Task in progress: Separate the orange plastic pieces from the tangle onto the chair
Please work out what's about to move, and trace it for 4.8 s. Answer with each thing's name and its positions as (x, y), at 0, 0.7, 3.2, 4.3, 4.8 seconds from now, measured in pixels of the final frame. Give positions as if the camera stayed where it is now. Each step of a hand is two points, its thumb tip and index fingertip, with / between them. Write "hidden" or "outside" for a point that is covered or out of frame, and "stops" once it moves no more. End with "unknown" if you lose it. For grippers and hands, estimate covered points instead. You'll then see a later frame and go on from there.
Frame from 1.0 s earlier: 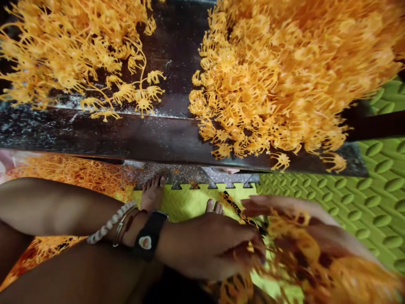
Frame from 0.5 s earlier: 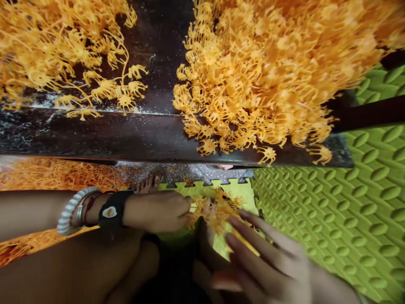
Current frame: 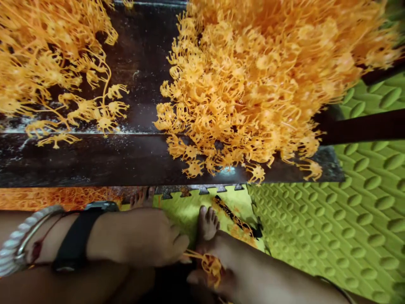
branched orange plastic sprig: (209, 265) (199, 271) (246, 230) (199, 217) (183, 224)
left hand: (177, 252)/(170, 248) (163, 257)/(145, 257) (165, 186)/(166, 210) (154, 199)/(152, 191) (180, 238)/(182, 197)

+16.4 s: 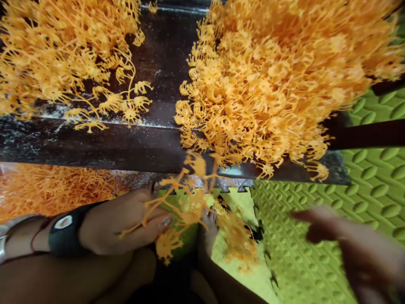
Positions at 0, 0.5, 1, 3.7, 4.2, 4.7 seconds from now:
branched orange plastic sprig: hidden (242, 212) (176, 182) hidden (141, 170) (161, 171)
handful of small orange plastic pieces: hidden hidden (265, 265) (294, 289) (361, 256) (297, 49)

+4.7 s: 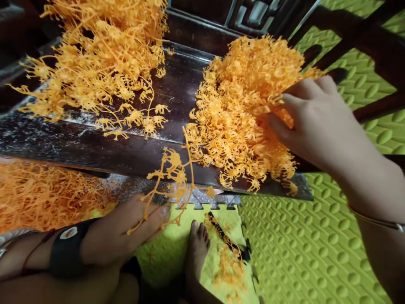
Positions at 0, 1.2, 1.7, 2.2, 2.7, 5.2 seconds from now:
branched orange plastic sprig: (172, 179) (180, 185) (187, 193) (202, 223) (203, 234) (196, 226)
left hand: (170, 209)/(146, 238) (175, 213)/(147, 237) (181, 222)/(156, 248) (190, 239)/(182, 250) (194, 254)/(197, 244) (201, 228)/(196, 237)
right hand: (263, 116)/(265, 122) (268, 128)/(260, 142) (198, 264)/(206, 258) (219, 216)/(227, 222) (217, 234)/(226, 247) (220, 241)/(220, 242)

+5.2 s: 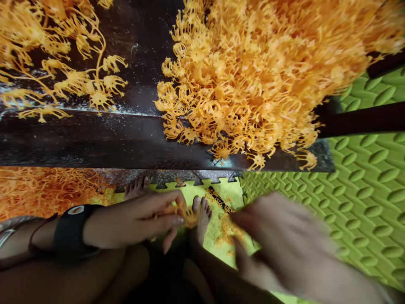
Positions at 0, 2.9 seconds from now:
left hand: (187, 218)/(184, 226) (187, 230)/(173, 229)
right hand: (209, 233)/(212, 228) (195, 241)/(186, 188)

